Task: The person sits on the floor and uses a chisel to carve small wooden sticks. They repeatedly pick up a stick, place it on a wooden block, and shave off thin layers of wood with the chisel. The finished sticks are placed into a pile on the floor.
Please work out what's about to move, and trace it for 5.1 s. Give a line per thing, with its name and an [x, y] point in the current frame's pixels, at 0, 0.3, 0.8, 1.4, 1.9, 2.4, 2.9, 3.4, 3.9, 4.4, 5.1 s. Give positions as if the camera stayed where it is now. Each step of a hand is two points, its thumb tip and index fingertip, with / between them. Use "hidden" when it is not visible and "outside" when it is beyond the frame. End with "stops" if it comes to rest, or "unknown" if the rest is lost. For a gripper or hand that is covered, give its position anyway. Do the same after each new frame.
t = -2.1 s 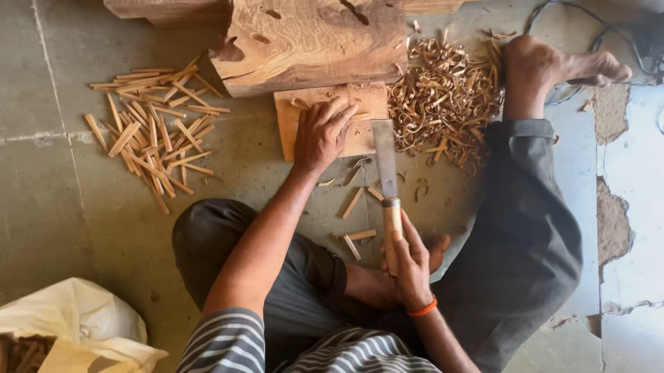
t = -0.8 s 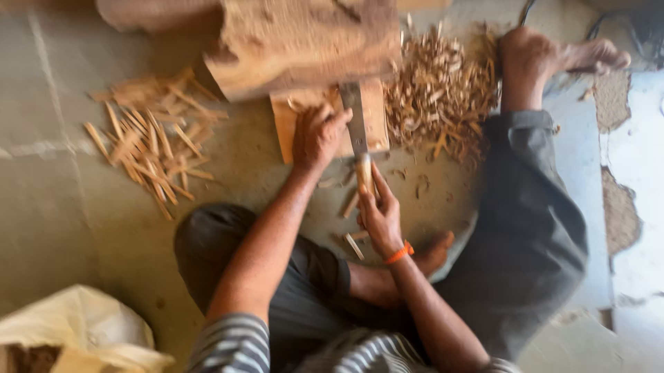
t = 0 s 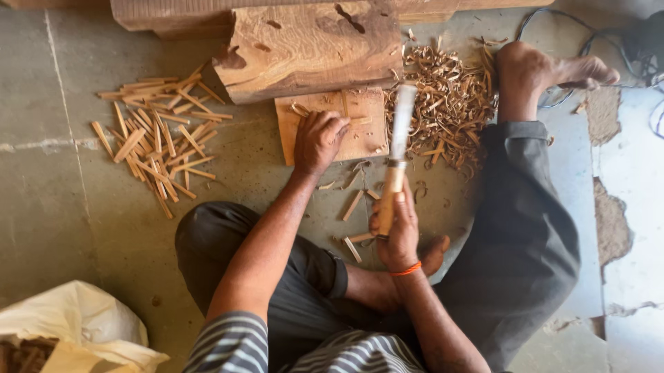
chisel with wooden handle: [396, 163] [382, 200] [378, 197] [390, 213] [430, 198] [393, 199] [400, 198] [398, 196] [397, 193] [396, 195] [380, 190]
small wooden stick: [343, 103] [309, 94] hidden hidden hidden hidden hidden hidden hidden hidden hidden
small wooden stick: [373, 194] [373, 194] [373, 194] [373, 194] [373, 194] [373, 194] [354, 192] [330, 136] [329, 104] [334, 103] [338, 107]
left hand: [348, 126]/[345, 118] [291, 97]/[292, 95] [276, 119]/[264, 100] [411, 101]/[418, 87] [332, 148]/[331, 139] [346, 196]/[352, 186] [347, 207]/[347, 202] [328, 163]/[329, 154] [346, 130]/[341, 118] [344, 127]/[338, 116] [342, 128]/[338, 112]
right hand: [397, 194]/[397, 173] [394, 234]/[397, 209] [387, 230]/[390, 206] [398, 248]/[398, 225] [425, 238]/[428, 213] [403, 230]/[401, 211] [409, 232]/[407, 212] [406, 228]/[405, 209] [405, 229]/[406, 209] [402, 231]/[405, 209] [392, 229]/[395, 204]

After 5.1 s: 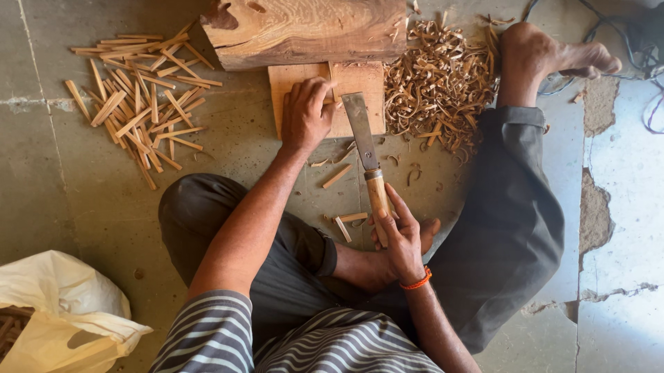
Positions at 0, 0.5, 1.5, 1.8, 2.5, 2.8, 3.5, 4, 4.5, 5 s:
chisel with wooden handle: [371, 171] [356, 155] [395, 167] [385, 171] [366, 173] [365, 172] [410, 150] [380, 169] [366, 171] [364, 158]
left hand: [336, 103]/[333, 84] [331, 101]/[339, 99] [337, 107]/[344, 95] [342, 102]/[350, 89] [339, 100]/[347, 80] [339, 100]/[347, 83] [346, 101]/[343, 77] [347, 101]/[341, 87] [339, 97]/[343, 96] [337, 95]/[344, 96]
right hand: [381, 212]/[386, 187] [361, 191]/[370, 168] [396, 209]/[404, 184] [387, 211]/[396, 186] [371, 213]/[379, 188] [368, 213]/[378, 188] [397, 190]/[409, 165] [383, 211]/[393, 186] [368, 210]/[379, 184] [368, 190]/[376, 165]

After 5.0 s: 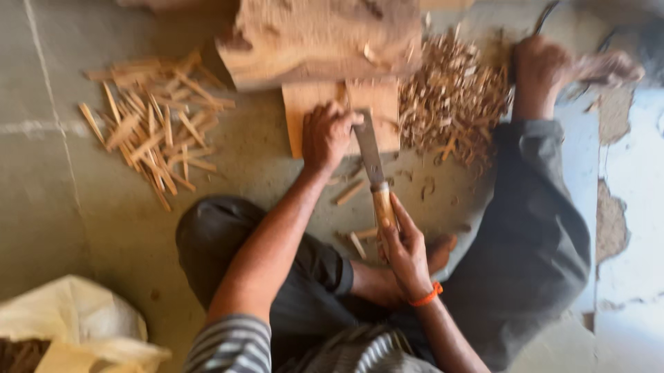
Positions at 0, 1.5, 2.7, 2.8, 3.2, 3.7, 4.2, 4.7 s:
chisel with wooden handle: [379, 184] [398, 196] [373, 171] [371, 174] [364, 157] [371, 156] [402, 181] [404, 193]
left hand: [350, 118]/[358, 120] [358, 124]/[363, 106] [349, 120]/[359, 115] [347, 118]/[360, 112] [347, 119]/[357, 111] [351, 122]/[355, 109] [355, 120]/[359, 111] [351, 95]/[348, 86]
right hand: [384, 219]/[391, 191] [400, 242]/[409, 212] [379, 214]/[386, 189] [376, 207]/[384, 182] [370, 186]/[378, 165] [383, 192]/[385, 171] [406, 224]/[412, 196] [405, 236]/[413, 209]

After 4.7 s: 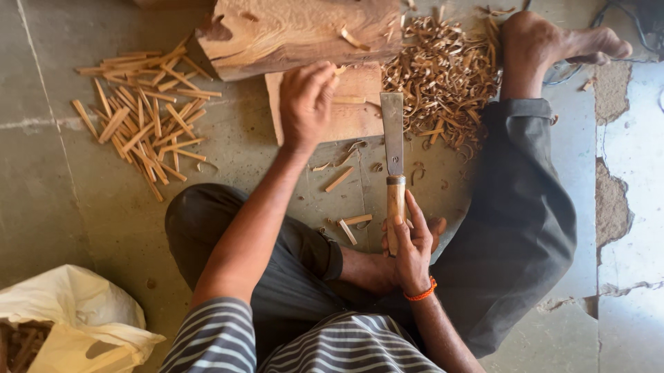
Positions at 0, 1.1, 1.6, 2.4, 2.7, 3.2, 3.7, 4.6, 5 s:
chisel with wooden handle: [395, 177] [371, 178] [364, 164] [389, 192] [385, 186] [369, 173] [360, 144] [367, 178] [371, 185]
small wooden stick: [336, 72] [341, 80] [338, 80] [344, 79] [345, 79] [345, 79] [340, 73] [306, 72] hidden
left hand: [335, 80]/[332, 71] [345, 113]/[346, 91] [339, 103]/[347, 98] [339, 105]/[345, 95] [343, 110]/[344, 95] [345, 109]/[344, 90] [343, 105]/[349, 92] [295, 73]/[292, 72] [230, 68]/[206, 51]
right hand: [397, 220]/[406, 193] [377, 218]/[386, 191] [366, 198]/[378, 171] [393, 230]/[400, 204] [388, 227]/[396, 201] [373, 211]/[380, 187] [362, 184]/[373, 160] [376, 211]/[379, 186] [376, 218]/[377, 195]

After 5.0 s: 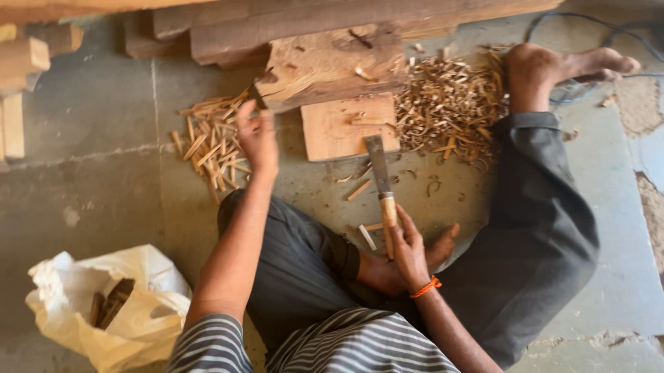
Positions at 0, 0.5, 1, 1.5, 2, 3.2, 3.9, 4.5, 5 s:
chisel with wooden handle: [385, 194] [394, 199] [437, 193] [453, 192] [439, 184] [383, 185] [389, 186] [383, 181] [375, 181]
small wooden stick: [358, 190] [358, 190] [358, 190] [358, 190] [358, 190] [326, 149] [340, 121] [344, 117] [343, 115]
left hand: [269, 111]/[255, 103] [399, 123]/[394, 108] [390, 122]/[392, 107] [344, 134]/[339, 131] [363, 133]/[364, 133] [328, 161]/[322, 149] [349, 144]/[344, 125] [350, 137]/[344, 121] [347, 137]/[341, 117]
right hand: [391, 222]/[393, 205] [401, 227]/[401, 211] [431, 225]/[439, 207] [445, 226]/[452, 209] [430, 217]/[440, 199] [393, 213]/[393, 199] [391, 217]/[398, 201] [391, 215]/[399, 193] [384, 213]/[392, 195]

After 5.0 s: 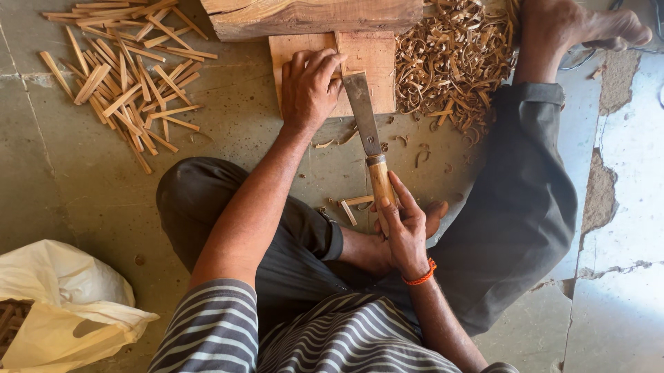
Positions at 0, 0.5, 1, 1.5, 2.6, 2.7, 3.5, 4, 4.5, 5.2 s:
chisel with wooden handle: [375, 157] [377, 158] [375, 158] [355, 125] [366, 122] [389, 127] [375, 159] [357, 116] [358, 109] [394, 152]
left hand: [340, 83]/[340, 55] [339, 82]/[340, 55] [335, 76]/[341, 61] [336, 75]/[347, 67] [347, 82]/[351, 61] [354, 84]/[352, 56] [343, 80]/[347, 62] [340, 72]/[352, 68] [342, 72]/[352, 67] [354, 82]/[350, 72]
right hand: [384, 202]/[391, 176] [387, 201]/[395, 175] [384, 201]/[393, 175] [355, 155]/[367, 131] [373, 165]/[377, 142] [392, 170]/[394, 144] [381, 200]/[389, 175] [360, 148]/[371, 126] [360, 154]/[371, 130] [396, 196]/[406, 170]

